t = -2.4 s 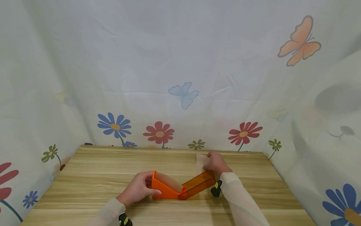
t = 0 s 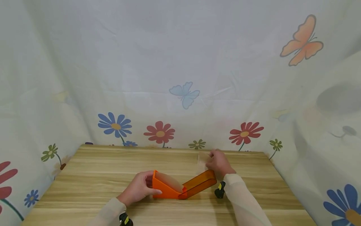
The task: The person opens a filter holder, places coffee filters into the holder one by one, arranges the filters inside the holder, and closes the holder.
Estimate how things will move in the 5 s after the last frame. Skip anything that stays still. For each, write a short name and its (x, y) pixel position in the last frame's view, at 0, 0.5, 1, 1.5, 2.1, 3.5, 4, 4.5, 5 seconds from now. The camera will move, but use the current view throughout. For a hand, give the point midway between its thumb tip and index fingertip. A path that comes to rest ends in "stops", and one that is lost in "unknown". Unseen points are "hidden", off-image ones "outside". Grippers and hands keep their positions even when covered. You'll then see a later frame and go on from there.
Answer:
brown paper coffee filter: (204, 162) (206, 160) (205, 161) (203, 159) (190, 161) (176, 173) (170, 177) (166, 178) (166, 181)
right hand: (210, 161) (211, 162) (209, 160) (209, 158) (196, 159) (181, 170) (175, 176) (172, 180) (173, 182)

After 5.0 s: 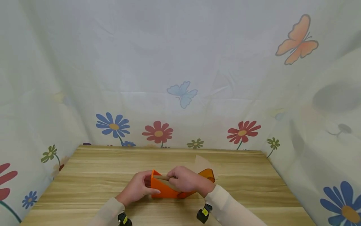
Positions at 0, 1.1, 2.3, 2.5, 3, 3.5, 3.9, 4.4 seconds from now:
right hand: (171, 181) (173, 183) (205, 158) (205, 159) (205, 162) stops

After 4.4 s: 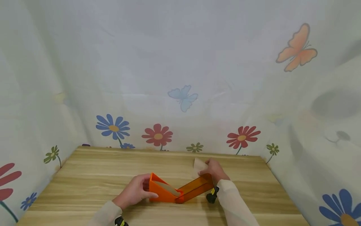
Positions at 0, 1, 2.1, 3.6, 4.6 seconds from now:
brown paper coffee filter: (201, 166) (204, 162) (186, 160) (170, 178) (164, 180)
right hand: (204, 166) (209, 163) (192, 161) (179, 178) (172, 183)

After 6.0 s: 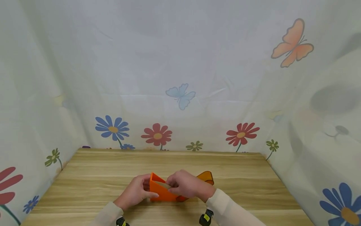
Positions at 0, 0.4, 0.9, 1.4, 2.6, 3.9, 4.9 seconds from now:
right hand: (171, 189) (172, 187) (193, 174) (205, 175) (202, 175) (188, 173) (164, 173)

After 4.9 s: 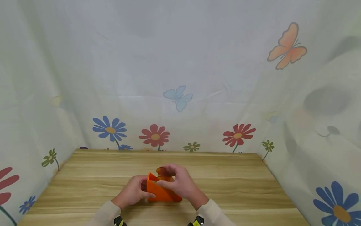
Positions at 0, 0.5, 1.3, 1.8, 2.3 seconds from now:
orange filter holder with hinged lid: (162, 191) (161, 191) (162, 189) (165, 184) (168, 180)
left hand: (162, 186) (161, 186) (161, 186) (164, 181) (166, 178)
right hand: (161, 174) (155, 177) (172, 189) (176, 185) (178, 182)

